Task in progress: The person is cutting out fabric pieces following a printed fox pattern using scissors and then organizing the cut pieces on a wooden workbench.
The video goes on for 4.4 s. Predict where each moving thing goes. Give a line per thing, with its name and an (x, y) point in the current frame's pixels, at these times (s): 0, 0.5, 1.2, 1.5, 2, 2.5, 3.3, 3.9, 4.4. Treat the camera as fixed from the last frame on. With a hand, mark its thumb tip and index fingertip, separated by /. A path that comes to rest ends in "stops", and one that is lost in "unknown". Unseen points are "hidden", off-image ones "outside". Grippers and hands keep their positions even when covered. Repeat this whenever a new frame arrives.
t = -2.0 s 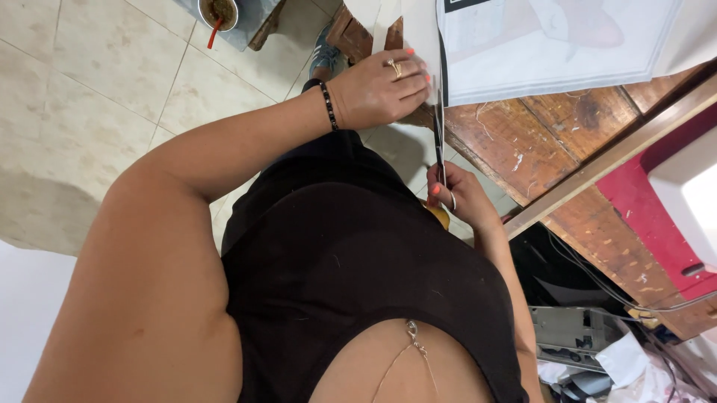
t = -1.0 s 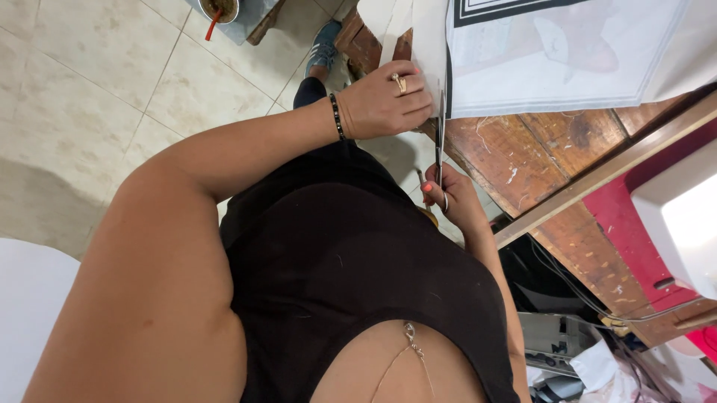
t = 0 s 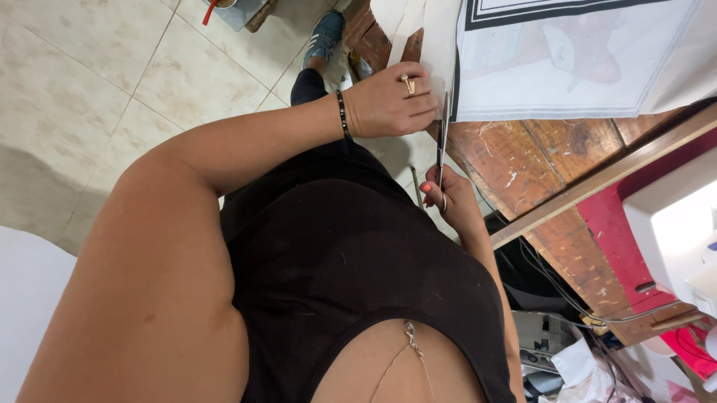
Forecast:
metal scissors: (443, 143) (445, 140) (446, 134) (452, 121) (453, 120) (453, 105) (453, 80) (456, 59) (460, 39)
left hand: (437, 102)/(431, 107) (437, 103)/(434, 110) (436, 84)/(432, 94) (440, 94)/(430, 102) (440, 95)/(430, 103) (441, 101)/(434, 108) (438, 105)/(428, 111) (438, 104)/(418, 114) (436, 107)/(420, 119)
right hand: (420, 182)/(433, 191) (425, 179)/(433, 189) (424, 173)/(434, 185) (429, 156)/(437, 166) (431, 158)/(439, 168) (433, 141)/(438, 157) (434, 117)/(441, 137) (438, 99)/(447, 119) (438, 77)/(450, 95)

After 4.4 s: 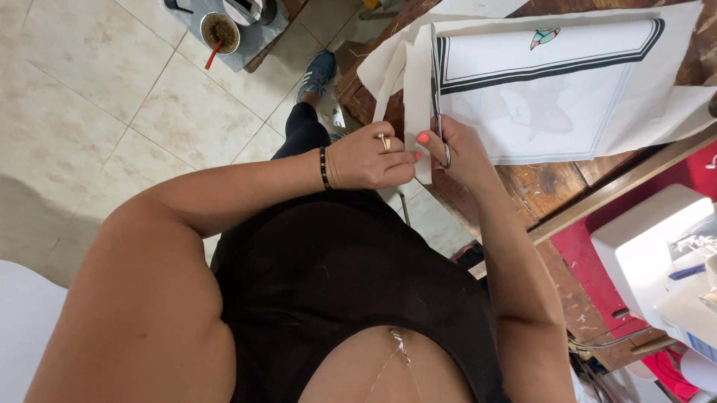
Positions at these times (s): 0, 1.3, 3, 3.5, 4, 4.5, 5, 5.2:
metal scissors: (437, 98) (527, 161) (551, 218) (540, 214) (533, 219) (541, 222) stops
white fox-print fabric panel with black border: (533, 95) (526, 87) hidden hidden (476, 49) (507, 58) (499, 58) (500, 60)
L-shaped cream fabric piece: (654, 107) (685, 126) hidden (519, 182) stops
narrow cream fabric strip: (418, 110) (420, 125) stops
left hand: (416, 163)/(402, 171) (490, 55)/(519, 27) unknown
right hand: (418, 130)/(431, 144) (489, 173)/(510, 164) (520, 223)/(546, 228) (515, 210)/(519, 220) (518, 212)/(523, 221) (519, 218)/(519, 227) stops

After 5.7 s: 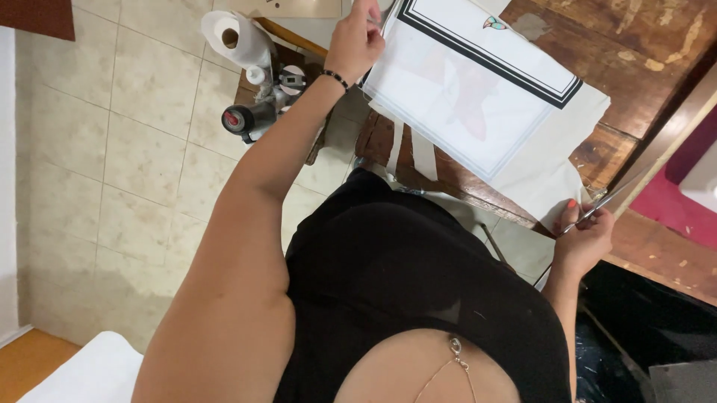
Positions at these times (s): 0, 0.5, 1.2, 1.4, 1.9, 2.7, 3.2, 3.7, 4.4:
metal scissors: (599, 204) (602, 203) (605, 199) (604, 201) (605, 200) (612, 201) (628, 200) (566, 190) (567, 189)
L-shaped cream fabric piece: (544, 170) (544, 170) (544, 170) (544, 170) (544, 170) (544, 170) (544, 170) (571, 177) (571, 178)
left hand: (377, 34)/(378, 20) (401, 13)/(403, 1) outside outside outside (369, 65)/(368, 45) (398, 77)/(404, 69) (500, 185)/(498, 181) (505, 191)/(511, 181)
right hand: (576, 202)/(581, 211) (577, 202)/(582, 212) (576, 202)/(582, 213) (575, 201)/(580, 213) (576, 201)/(579, 213) (578, 202)/(580, 214) (595, 209)/(609, 214) (540, 199)/(555, 201) (541, 200)/(557, 201)

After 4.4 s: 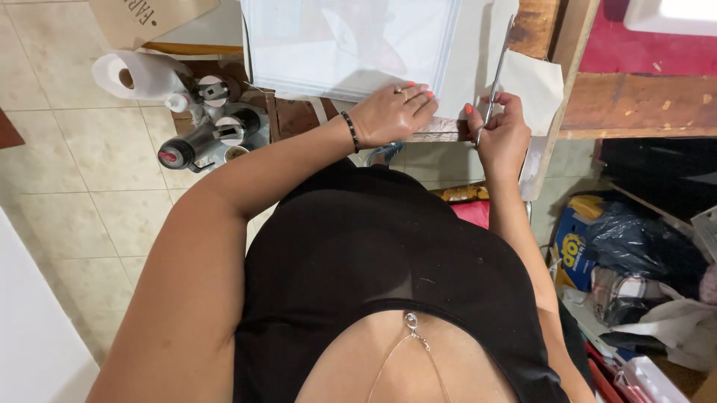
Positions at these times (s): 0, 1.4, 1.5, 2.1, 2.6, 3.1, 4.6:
metal scissors: (495, 85) (457, 173) (446, 177) (432, 154) (430, 138) (432, 135) (431, 126)
left hand: (433, 116)/(434, 103) (423, 90)/(442, 56) stops
right hand: (473, 109)/(491, 103) (440, 202)/(445, 207) (438, 207)/(440, 216) (410, 186)/(419, 192) (404, 165)/(415, 175) (405, 163)/(415, 175) (406, 154)/(415, 169)

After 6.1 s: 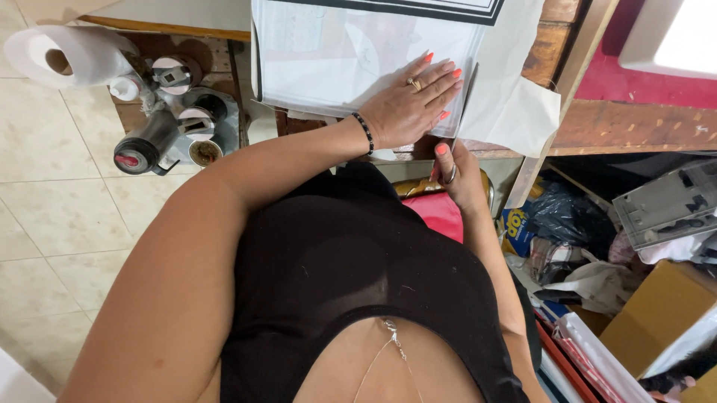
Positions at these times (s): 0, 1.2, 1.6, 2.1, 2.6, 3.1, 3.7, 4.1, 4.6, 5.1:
metal scissors: (462, 121) (467, 101) (469, 95) (474, 97) (474, 98) (479, 82) (472, 85) (482, 63) (488, 48) (490, 35)
white fox-print fabric panel with black border: (367, 49) (367, 49) (367, 49) (370, 38) (375, 2) (366, 26) stops
left hand: (444, 115)/(463, 85) (440, 119)/(463, 87) (440, 118)/(462, 88) (438, 7)/outside (479, 43)/outside (460, 53)/(486, 8) (453, 55)/(478, 7) stops
right hand: (439, 144)/(438, 165) (445, 126)/(442, 149) (445, 118)/(446, 143) (451, 119)/(453, 141) (452, 121)/(452, 142) (457, 106)/(453, 128) (448, 110)/(452, 131) (459, 89)/(459, 118) (465, 72)/(463, 101) (466, 62)/(463, 91)

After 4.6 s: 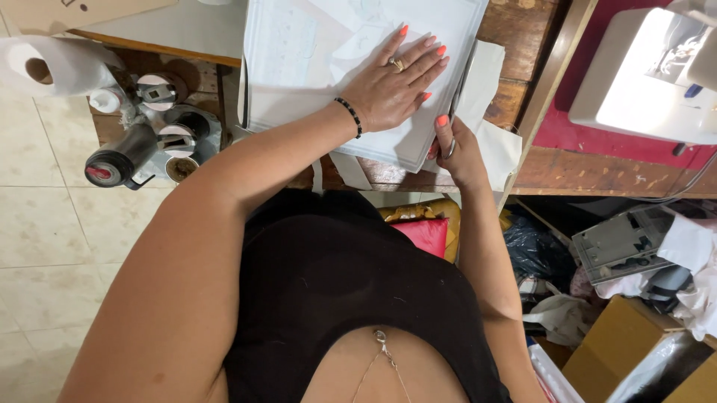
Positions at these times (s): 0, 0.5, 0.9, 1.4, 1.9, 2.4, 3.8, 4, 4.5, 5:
metal scissors: (459, 95) (461, 84) (461, 82) (492, 120) (516, 124) (536, 160) (470, 209) (471, 214) (546, 217) (594, 174)
L-shaped cream fabric piece: (482, 125) (482, 125) (482, 125) (482, 125) (473, 129) (489, 129) (480, 159) (470, 160) (461, 217) (456, 173)
left hand: (428, 97)/(449, 61) (428, 96)/(449, 61) (428, 94)/(448, 61) (431, 114)/(449, 71) (436, 170)/(470, 148) (487, 120)/(470, 77) (461, 155)/(487, 114) (447, 155)/(477, 110) (452, 202)/(472, 209) (412, 178)/(403, 159)
right hand: (439, 115)/(437, 139) (440, 106)/(438, 131) (441, 102)/(438, 127) (461, 130)/(483, 123) (493, 150)/(503, 146) (503, 181)/(513, 186) (455, 234)/(455, 239) (460, 239)/(457, 242) (507, 251)/(498, 223) (525, 164)/(552, 169)

